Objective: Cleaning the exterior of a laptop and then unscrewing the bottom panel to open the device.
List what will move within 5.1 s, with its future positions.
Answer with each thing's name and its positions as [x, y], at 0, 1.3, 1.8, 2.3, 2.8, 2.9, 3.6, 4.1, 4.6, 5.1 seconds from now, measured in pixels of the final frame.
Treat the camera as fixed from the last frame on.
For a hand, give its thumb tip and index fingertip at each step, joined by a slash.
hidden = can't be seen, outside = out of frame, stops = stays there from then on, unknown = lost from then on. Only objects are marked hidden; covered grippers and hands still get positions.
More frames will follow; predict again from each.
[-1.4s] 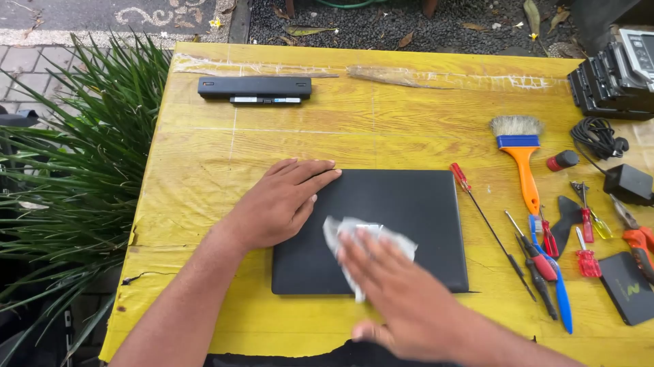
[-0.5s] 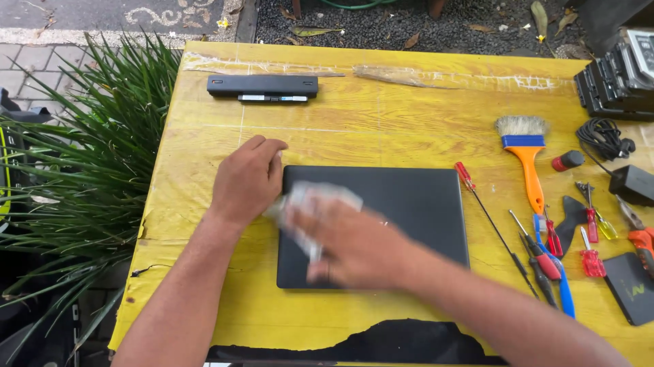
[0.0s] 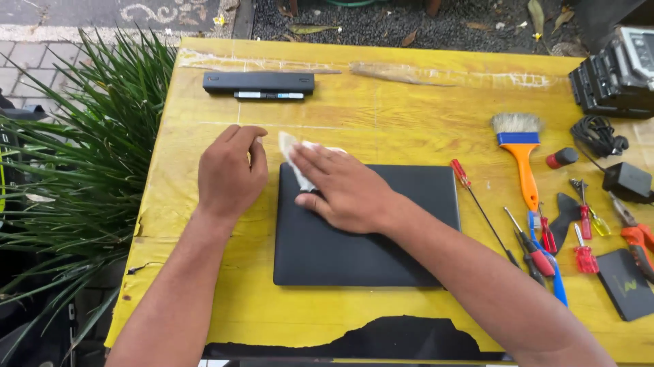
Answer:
black ASUS laptop: [368, 226] [368, 226] [369, 223] [370, 223] [369, 223] [369, 224] [369, 224] [369, 224] [376, 223] [383, 232]
white cleaning wipe: [305, 161] [575, 239] [584, 245] stops
left hand: [254, 142]/[264, 134] [302, 172]/[283, 171] [303, 172]/[286, 170] [305, 169]/[284, 172] [291, 160]/[277, 180] [289, 158]/[272, 186] [291, 159]/[278, 179] [298, 168]/[278, 178] [306, 164]/[300, 171] [290, 166]/[320, 136]
right hand: [296, 199]/[288, 152] [553, 262]/[577, 228] [453, 261]/[466, 224] [454, 258]/[462, 224] [452, 261]/[464, 226] [452, 260]/[463, 226] [452, 260]/[463, 227] [457, 261]/[465, 231] [466, 260]/[474, 231] [450, 276]/[454, 233]

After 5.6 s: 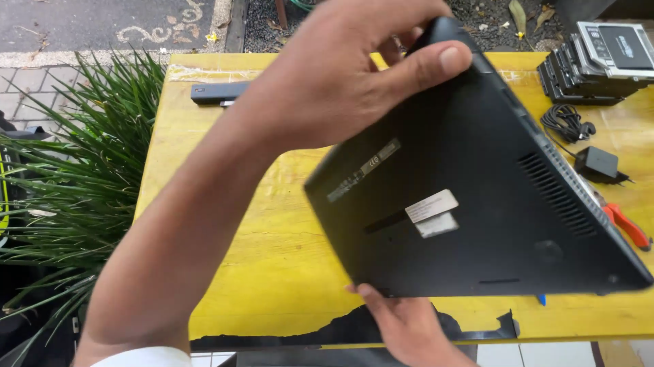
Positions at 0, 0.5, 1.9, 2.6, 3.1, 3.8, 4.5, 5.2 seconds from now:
black ASUS laptop: [460, 189] [375, 216] [346, 220] stops
long red-handled screwdriver: [467, 212] [467, 212] [467, 212] [467, 212] [467, 212] [483, 190] [550, 265] [545, 305]
left hand: [463, 52]/[422, 60] [398, 131]/[368, 152] [400, 167]/[371, 174] [400, 170]/[375, 168] [401, 170]/[372, 171] [398, 172]/[377, 167] stops
right hand: [363, 283]/[348, 285] [337, 320]/[322, 300] [382, 294]/[363, 284] [399, 303]/[368, 283] [469, 220]/[476, 200] [482, 196]/[478, 186] [534, 257]/[529, 253] [519, 293]/[512, 283]

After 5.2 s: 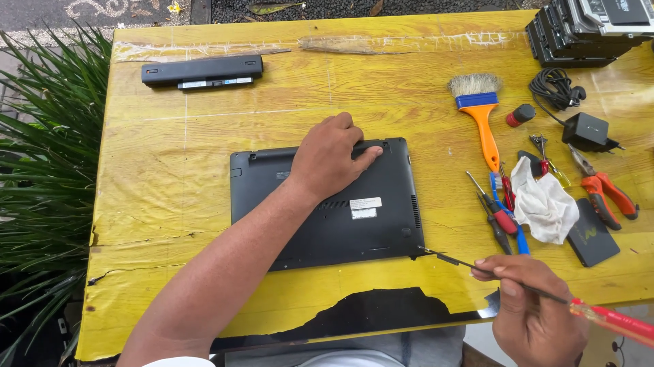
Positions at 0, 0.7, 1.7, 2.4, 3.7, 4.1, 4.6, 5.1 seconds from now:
long red-handled screwdriver: [536, 291] [504, 305] [522, 281] [525, 278] [527, 266] [488, 244] [491, 237] [506, 267]
left hand: [378, 149]/[358, 147] [375, 150]/[360, 144] [375, 150]/[362, 144] [375, 150]/[361, 144] [401, 238]/[401, 238] [405, 225]/[424, 224] [401, 245]/[413, 258] [396, 241]/[406, 242]
right hand: [509, 280]/[503, 269] [464, 286]/[459, 273] [473, 269]/[488, 259] [473, 276]/[486, 250] [530, 268]/[520, 251] [497, 246]/[490, 233] [464, 244]/[448, 235] [483, 271]/[468, 251]

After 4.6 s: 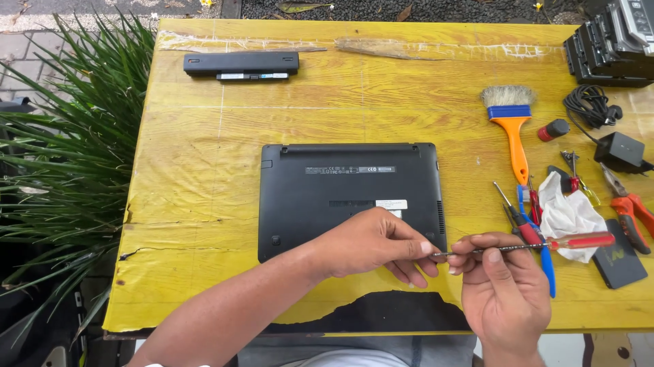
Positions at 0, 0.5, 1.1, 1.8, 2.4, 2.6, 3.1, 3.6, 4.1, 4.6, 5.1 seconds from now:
long red-handled screwdriver: [523, 247] [540, 278] [495, 286] [474, 322] [407, 317] [406, 321] [409, 319] [412, 320] [417, 327] [421, 329] [452, 330]
left hand: [433, 248]/[442, 261] [428, 243]/[436, 245] [379, 243]/[385, 247] [380, 245]/[383, 249] [386, 258]/[375, 259] [388, 260]/[376, 259] [378, 257]/[391, 250] [382, 254]/[383, 260] [387, 253]/[372, 256] [386, 251]/[370, 255] [383, 248]/[372, 255]
right hand: [493, 252]/[477, 242] [515, 280]/[499, 259] [459, 276]/[439, 270] [440, 306]/[424, 297] [409, 328]/[384, 317] [402, 334]/[404, 328] [408, 324]/[424, 330] [398, 334]/[419, 310] [402, 325]/[414, 315] [405, 325]/[412, 322] [436, 313]/[429, 313]

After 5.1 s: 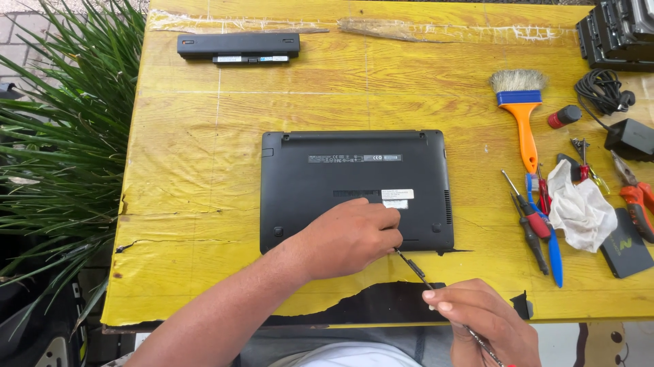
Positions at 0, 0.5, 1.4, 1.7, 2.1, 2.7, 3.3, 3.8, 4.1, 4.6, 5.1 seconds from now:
long red-handled screwdriver: [465, 326] [533, 311] [583, 100] [542, 66] [514, 52] [502, 49] [375, 25] [252, 46] [250, 45] stops
left hand: [390, 240]/[378, 247] [412, 249]/[415, 255] [391, 214]/[395, 208] [388, 217]/[395, 206] [389, 218]/[396, 206] [388, 217]/[396, 204] [267, 116]/[280, 98] [260, 129]/[271, 134] [258, 130]/[270, 136] [270, 132]/[267, 134] [265, 128]/[272, 127]
right hand: [448, 308]/[442, 308] [518, 306]/[504, 298] [557, 101]/[537, 106] [524, 71]/[505, 80] [501, 54]/[489, 63] [487, 58]/[481, 65] [364, 17]/[366, 21] [253, 65]/[252, 74] [251, 68]/[251, 74] [262, 72]/[242, 83] [239, 58]/[233, 46]

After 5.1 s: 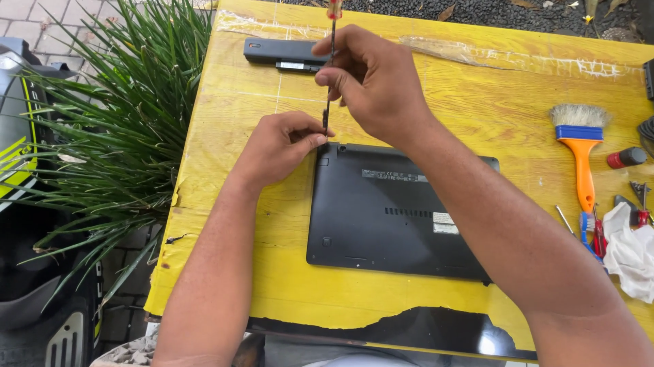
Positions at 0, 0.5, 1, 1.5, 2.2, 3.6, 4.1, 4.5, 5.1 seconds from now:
long red-handled screwdriver: [332, 56] [329, 57] [333, 59] [343, 56] [346, 59] [392, 64] [416, 93] [449, 215] [465, 338]
left hand: [323, 137]/[330, 136] [327, 135]/[326, 140] [331, 137]/[321, 137] [317, 138]/[325, 140] [315, 140]/[325, 144] [319, 115]/[322, 118] [351, 141]/[363, 145] [345, 141]/[353, 138] [350, 151]/[356, 149]
right hand: [322, 70]/[320, 58] [330, 73]/[318, 23] [329, 73]/[319, 43] [343, 73]/[325, 43] [345, 70]/[335, 58] [382, 73]/[368, 54] [405, 104]/[391, 85] [425, 226]/[414, 219] [440, 319]/[425, 317]

